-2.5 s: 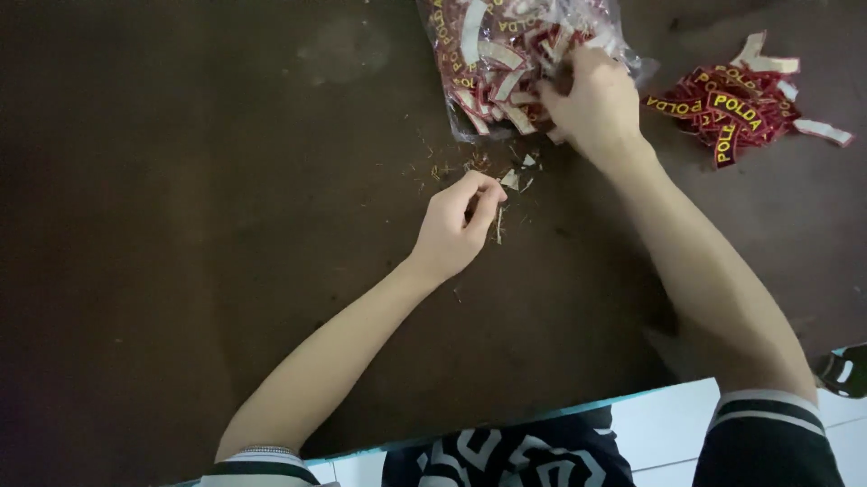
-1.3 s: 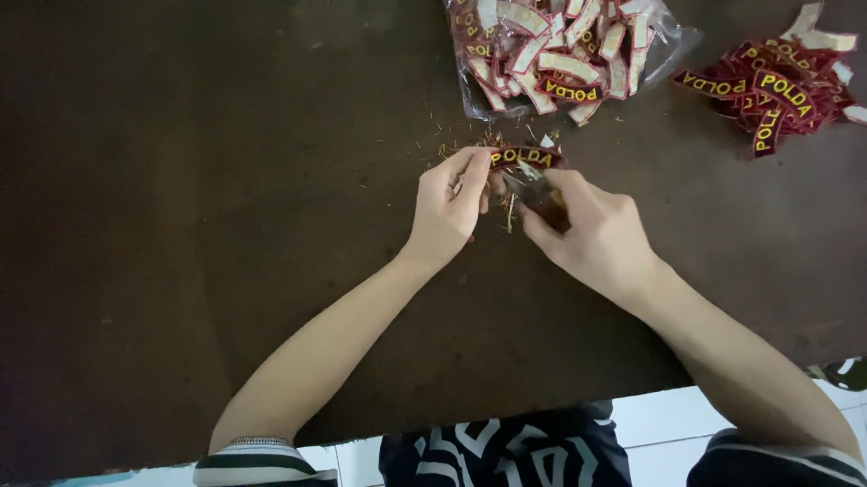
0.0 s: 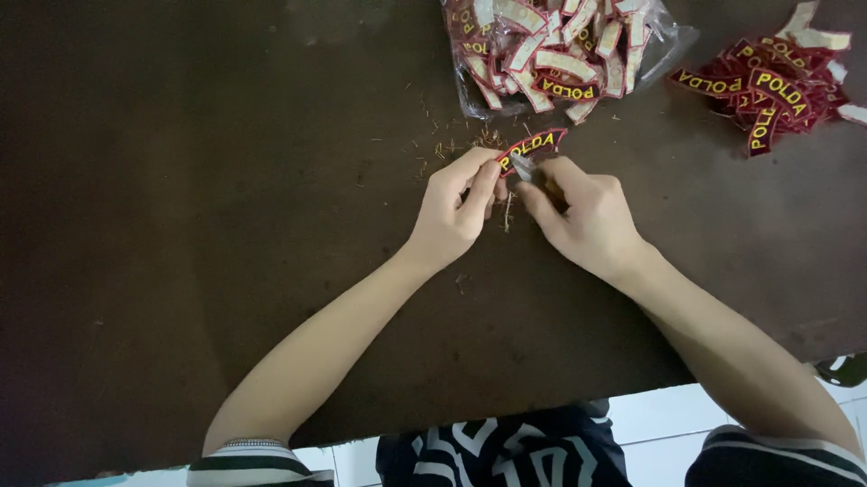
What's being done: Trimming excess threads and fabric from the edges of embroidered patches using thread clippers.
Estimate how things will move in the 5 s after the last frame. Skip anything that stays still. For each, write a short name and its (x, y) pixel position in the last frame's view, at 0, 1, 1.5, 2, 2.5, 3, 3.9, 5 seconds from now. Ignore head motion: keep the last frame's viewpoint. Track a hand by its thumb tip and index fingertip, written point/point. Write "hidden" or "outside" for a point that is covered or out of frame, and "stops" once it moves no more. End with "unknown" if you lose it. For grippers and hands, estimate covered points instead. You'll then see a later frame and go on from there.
metal thread clippers: (538, 179) (533, 186) (541, 181) (535, 185) (538, 192) (539, 188) (574, 168) (547, 174)
red POLDA embroidered patch: (530, 147) (532, 151) (531, 152) (530, 155) (532, 160) (532, 163) (524, 168) (522, 160)
right hand: (528, 188)/(539, 184) (528, 197)/(545, 190) (533, 194)/(551, 186) (528, 195)/(544, 187) (527, 200)/(543, 196) (530, 196)/(542, 192) (552, 180)/(568, 163) (532, 185)/(546, 182)

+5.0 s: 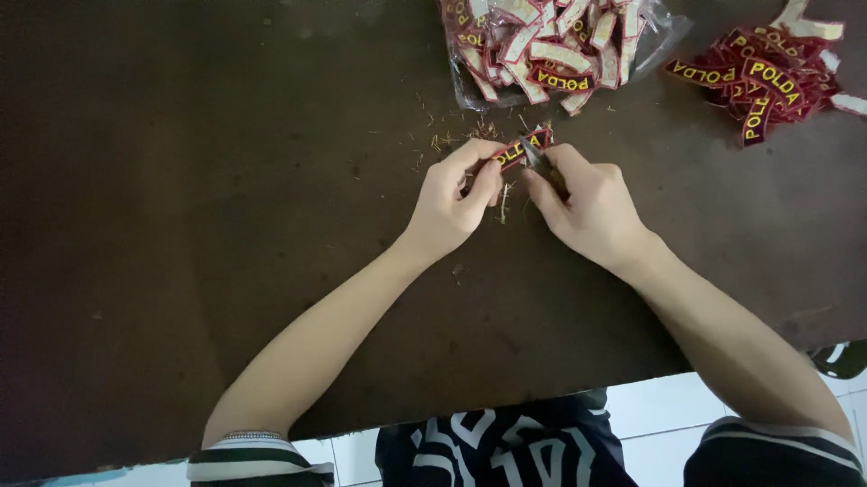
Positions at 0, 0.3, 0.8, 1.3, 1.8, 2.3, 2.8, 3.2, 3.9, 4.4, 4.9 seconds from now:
metal thread clippers: (543, 165) (533, 175) (533, 175) (534, 177) (530, 174) (530, 171) (529, 170) (527, 169) (534, 165) (534, 167) (571, 157)
left hand: (494, 162)/(514, 161) (493, 161)/(509, 158) (496, 165)/(511, 163) (493, 161)/(508, 159) (492, 157)/(508, 163) (493, 159)/(508, 158) (492, 158)/(501, 172) (491, 155)/(494, 174) (489, 158)/(505, 160) (489, 163)/(509, 160) (512, 174)/(515, 173)
right hand: (528, 176)/(542, 173) (520, 186)/(536, 172) (521, 187)/(537, 177) (526, 189)/(540, 180) (531, 184)/(546, 180) (521, 184)/(534, 178) (524, 177)/(539, 166) (523, 174)/(537, 162) (525, 176)/(535, 160) (525, 175)/(534, 163) (541, 161)/(551, 133)

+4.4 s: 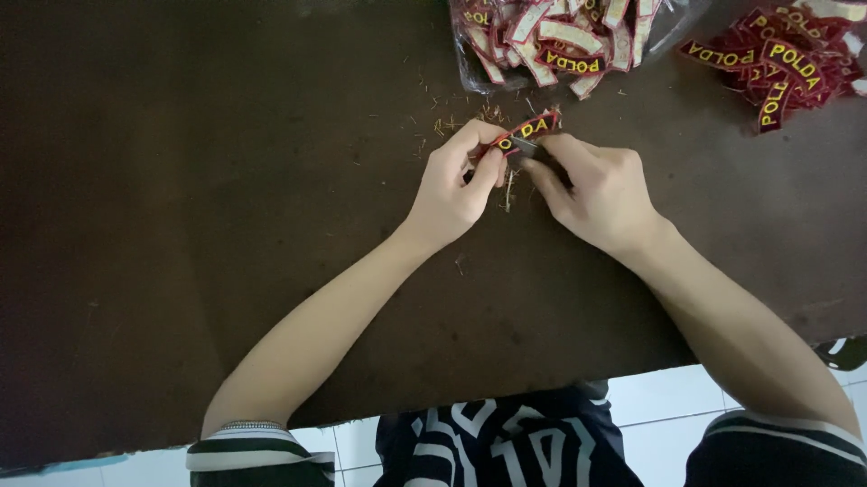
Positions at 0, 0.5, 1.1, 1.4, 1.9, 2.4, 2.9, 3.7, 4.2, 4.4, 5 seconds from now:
metal thread clippers: (540, 154) (579, 143) (582, 150) (561, 157) (547, 159) (542, 158) (550, 150) (541, 147) (558, 166) stops
red POLDA embroidered patch: (519, 135) (514, 146) (516, 151) (504, 141) (512, 152) (504, 142) (503, 145) (502, 142) (506, 150) (505, 158) (505, 165)
left hand: (494, 149)/(515, 147) (518, 161)/(521, 160) (511, 152)/(525, 156) (499, 141)/(520, 136) (507, 151)/(523, 147) (499, 149)/(514, 146) (501, 150)/(515, 149) (501, 149)/(517, 146) (508, 159)/(525, 147) (512, 159)/(525, 154) (517, 160)/(523, 162)
right hand: (532, 162)/(541, 150) (548, 148)/(559, 118) (564, 142)/(557, 148) (544, 163)/(559, 137) (542, 169)/(550, 161) (536, 170)/(556, 164) (537, 162)/(547, 162) (531, 165)/(549, 153) (551, 151)/(542, 132) (541, 153)/(541, 146) (552, 162)/(552, 166)

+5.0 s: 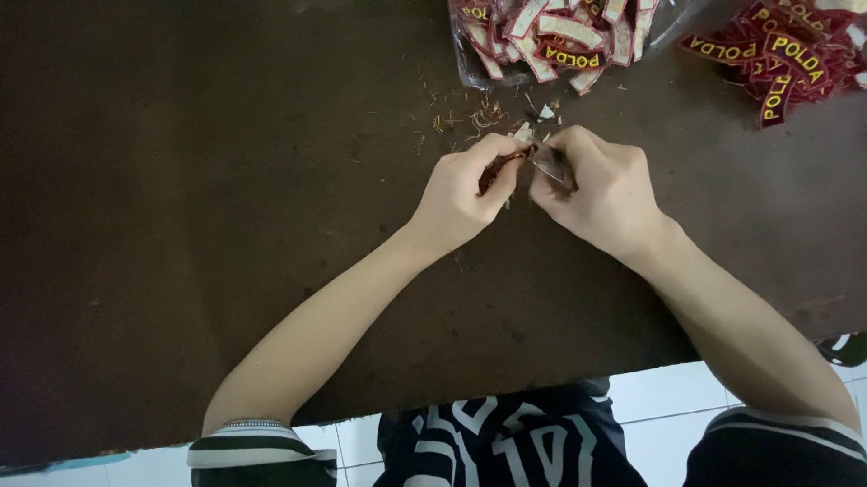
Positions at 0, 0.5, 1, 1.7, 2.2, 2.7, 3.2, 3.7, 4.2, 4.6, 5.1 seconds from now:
metal thread clippers: (554, 166) (573, 160) (546, 167) (553, 171) (544, 177) (549, 179) (575, 158) (536, 156) (542, 158) stops
red POLDA embroidered patch: (504, 161) (497, 139) (502, 159) (499, 151) (500, 166) (499, 165) (495, 142) stops
left hand: (516, 156)/(523, 158) (499, 141)/(515, 142) (514, 161)/(522, 155) (509, 154)/(520, 157) (515, 156)/(526, 153) (512, 160)/(526, 152) (490, 137)/(509, 141) (491, 135)/(512, 143) (481, 131)/(509, 127) stops
right hand: (551, 158)/(552, 162) (549, 155)/(550, 145) (537, 156)/(543, 150) (541, 158)/(539, 142) (542, 167)/(540, 167) (544, 170)/(536, 169) (545, 153)/(545, 131) (533, 167)/(543, 155) (531, 173)/(549, 154) (532, 163)/(550, 153) (536, 161)/(549, 154)

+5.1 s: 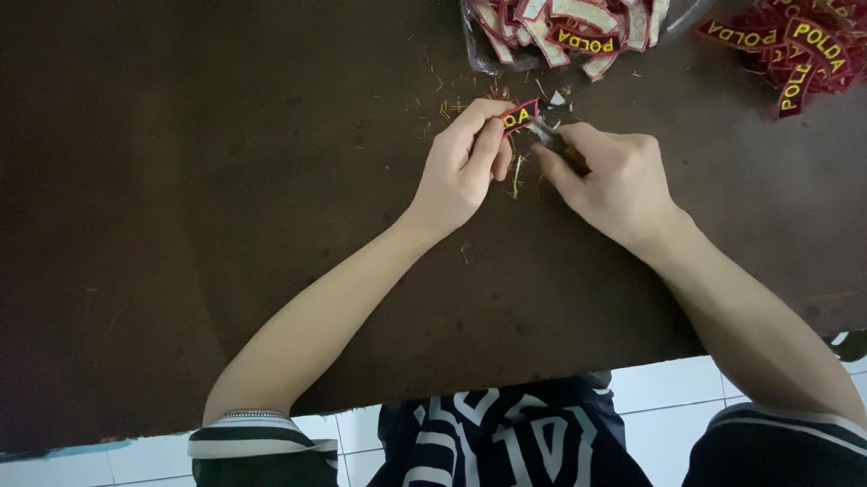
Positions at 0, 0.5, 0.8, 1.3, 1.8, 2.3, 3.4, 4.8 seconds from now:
metal thread clippers: (557, 142) (615, 115) (628, 102) (713, 68) (661, 41) (623, 57) (599, 113) (552, 135)
red POLDA embroidered patch: (503, 124) (533, 127) (541, 115) (627, 54) (717, 25) outside stops
red POLDA embroidered patch: (587, 42) (587, 42) (587, 42) (587, 42) (587, 42) (576, 67) (538, 117) (533, 122)
left hand: (494, 122)/(523, 119) (510, 126)/(516, 149) (501, 118)/(512, 142) (532, 153)/(531, 156) (520, 131)/(523, 151) (532, 153)/(535, 120) (500, 127)/(510, 125) (501, 119)/(514, 123)
right hand: (546, 150)/(559, 142) (567, 116)/(568, 127) (584, 105)/(584, 123) (684, 49)/(681, 67) (669, 50)/(675, 22) (588, 65)/(611, 59) (583, 124)/(606, 78) (540, 153)/(560, 121)

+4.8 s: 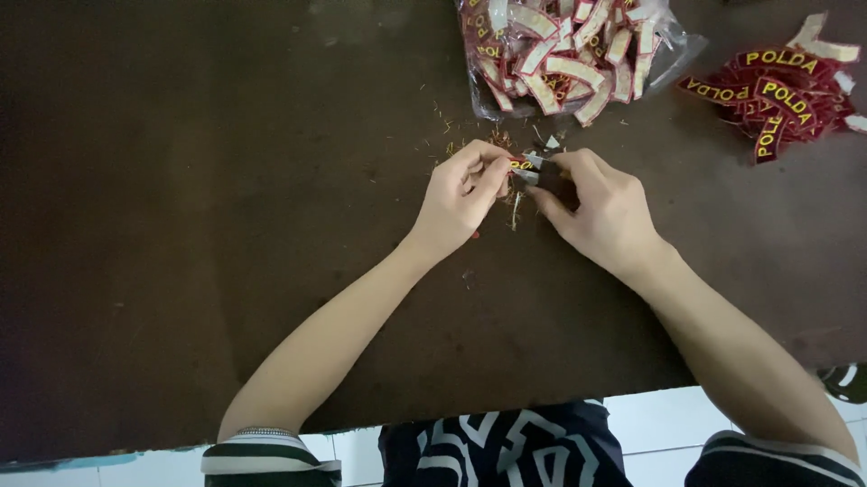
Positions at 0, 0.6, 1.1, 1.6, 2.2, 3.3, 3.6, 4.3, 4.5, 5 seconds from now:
right hand: (537, 190)/(555, 162) (532, 196)/(550, 171) (534, 191)/(556, 171) (542, 189)/(550, 181) (533, 195)/(548, 180) (533, 195)/(546, 175) (536, 194)/(548, 174) (540, 193)/(552, 183) (543, 194)/(555, 188) (546, 193)/(561, 184)

